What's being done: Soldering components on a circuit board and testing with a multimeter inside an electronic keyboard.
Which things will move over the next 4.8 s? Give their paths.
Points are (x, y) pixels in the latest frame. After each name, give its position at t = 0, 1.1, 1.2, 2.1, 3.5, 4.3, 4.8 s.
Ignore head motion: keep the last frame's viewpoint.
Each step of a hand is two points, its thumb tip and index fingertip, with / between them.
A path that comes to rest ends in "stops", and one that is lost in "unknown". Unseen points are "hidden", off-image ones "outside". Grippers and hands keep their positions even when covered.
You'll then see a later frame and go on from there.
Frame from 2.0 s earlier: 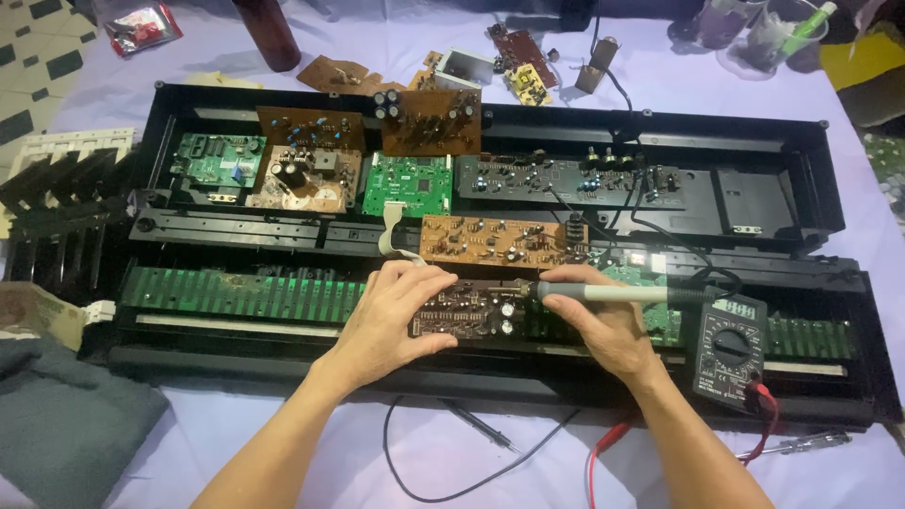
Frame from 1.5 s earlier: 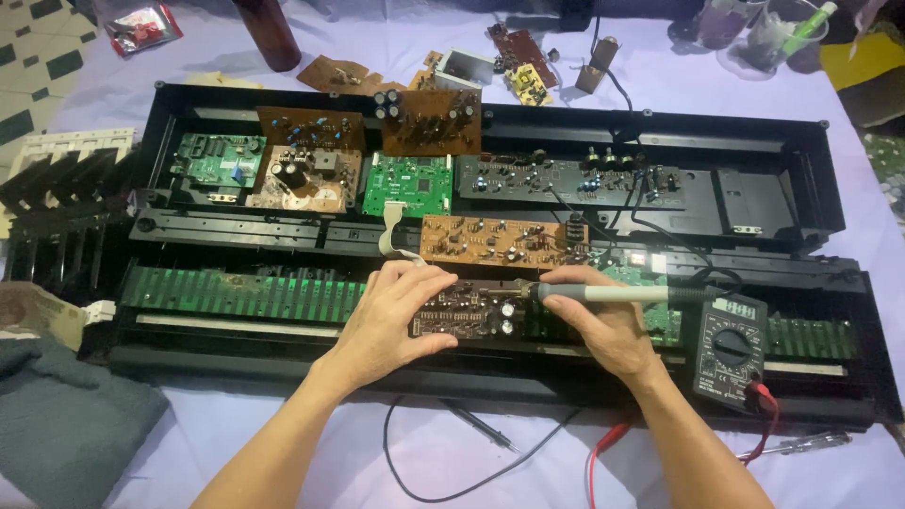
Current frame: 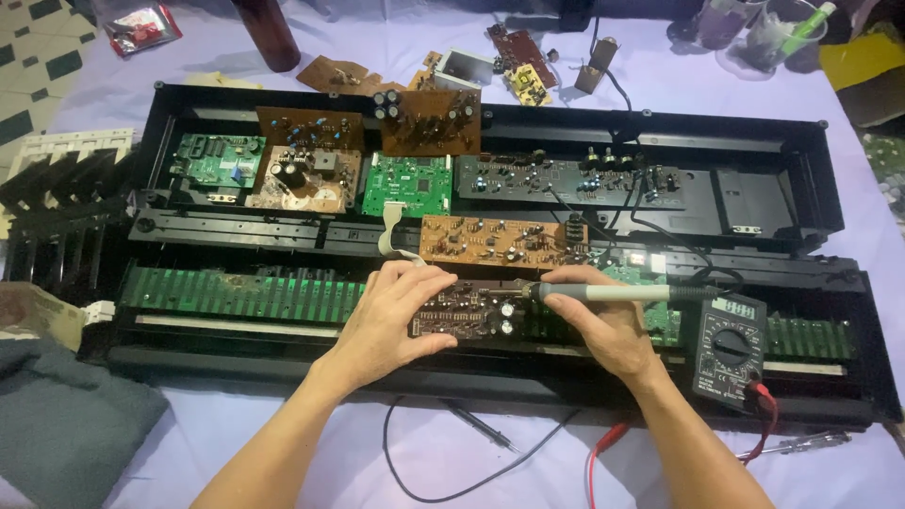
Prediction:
soldering iron with white and gray handle: (601, 293) (618, 286) stops
right hand: (543, 299)/(540, 279) (561, 288)/(556, 272) (560, 289)/(556, 274) (557, 286)/(553, 271) (557, 287)/(556, 273) stops

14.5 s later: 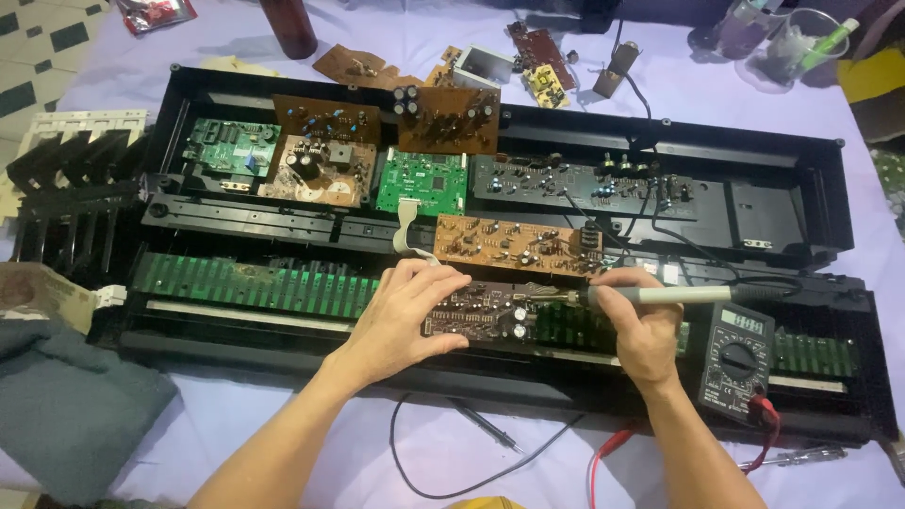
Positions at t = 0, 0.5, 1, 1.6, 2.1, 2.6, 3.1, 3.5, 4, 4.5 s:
soldering iron with white and gray handle: (652, 296) (654, 298) (643, 298) (638, 298) (646, 297) (635, 298) (632, 298) (634, 298) (638, 296) (646, 294)
right hand: (594, 286)/(590, 282) (595, 290)/(589, 286) (587, 293)/(581, 286) (581, 295)/(576, 284) (590, 292)/(582, 285) (580, 291)/(575, 280) (574, 296)/(572, 284) (579, 291)/(576, 282) (584, 289)/(580, 280) (587, 284)/(583, 272)

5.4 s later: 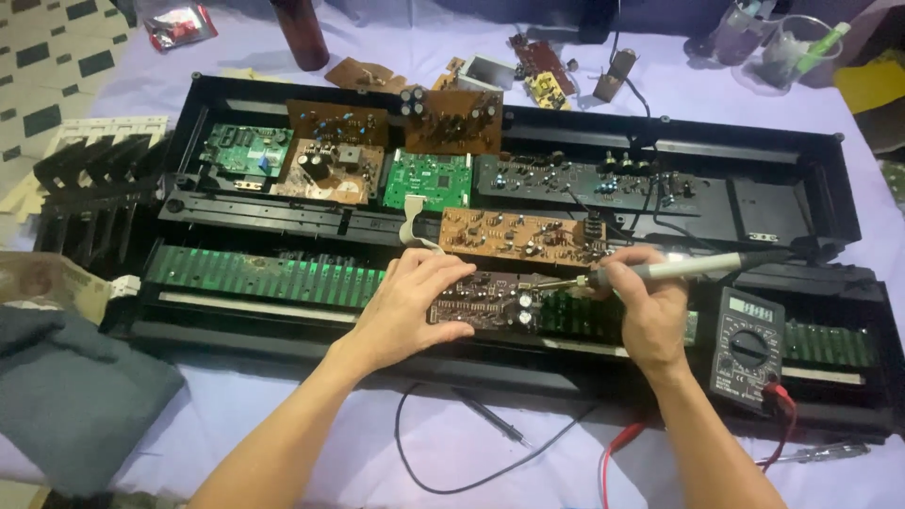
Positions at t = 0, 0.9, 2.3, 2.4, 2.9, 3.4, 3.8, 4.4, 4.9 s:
soldering iron with white and gray handle: (660, 270) (637, 283) (644, 274) (640, 277) (647, 277) (649, 276) (648, 277) (648, 276) (657, 275)
right hand: (609, 262)/(603, 261) (588, 278)/(578, 273) (601, 272)/(585, 268) (594, 278)/(581, 271) (598, 271)/(590, 268) (602, 268)/(594, 270) (600, 269)/(594, 270) (599, 268)/(591, 268) (609, 265)/(600, 269)

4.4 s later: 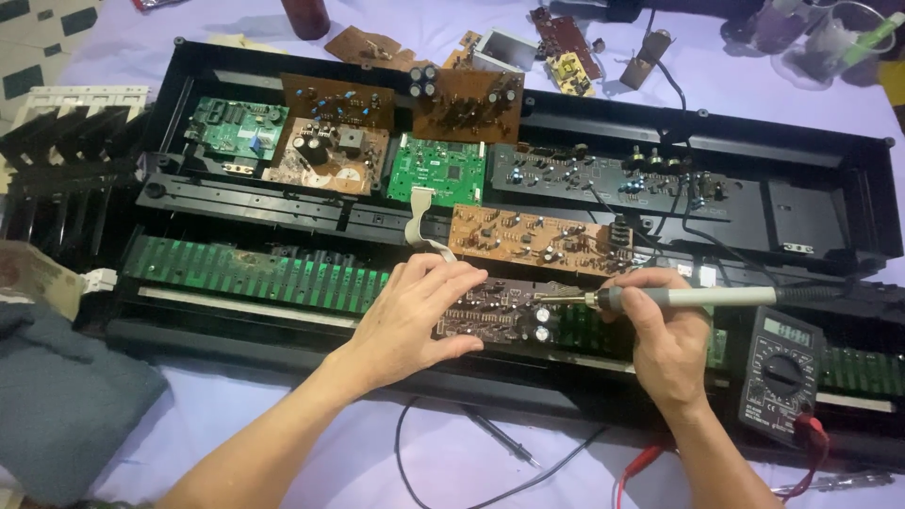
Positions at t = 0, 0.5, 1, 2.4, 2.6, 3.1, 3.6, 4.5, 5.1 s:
soldering iron with white and gray handle: (683, 297) (693, 296) (696, 296) (698, 292) (698, 293) (699, 293) (707, 294) (664, 289) (655, 290)
right hand: (628, 285)/(617, 282) (639, 282)/(627, 284) (638, 281)/(628, 283) (633, 279)/(626, 282) (635, 281)/(627, 282) (639, 278)/(630, 281) (648, 275)/(635, 283) (604, 287)/(595, 277) (595, 290)/(588, 278)

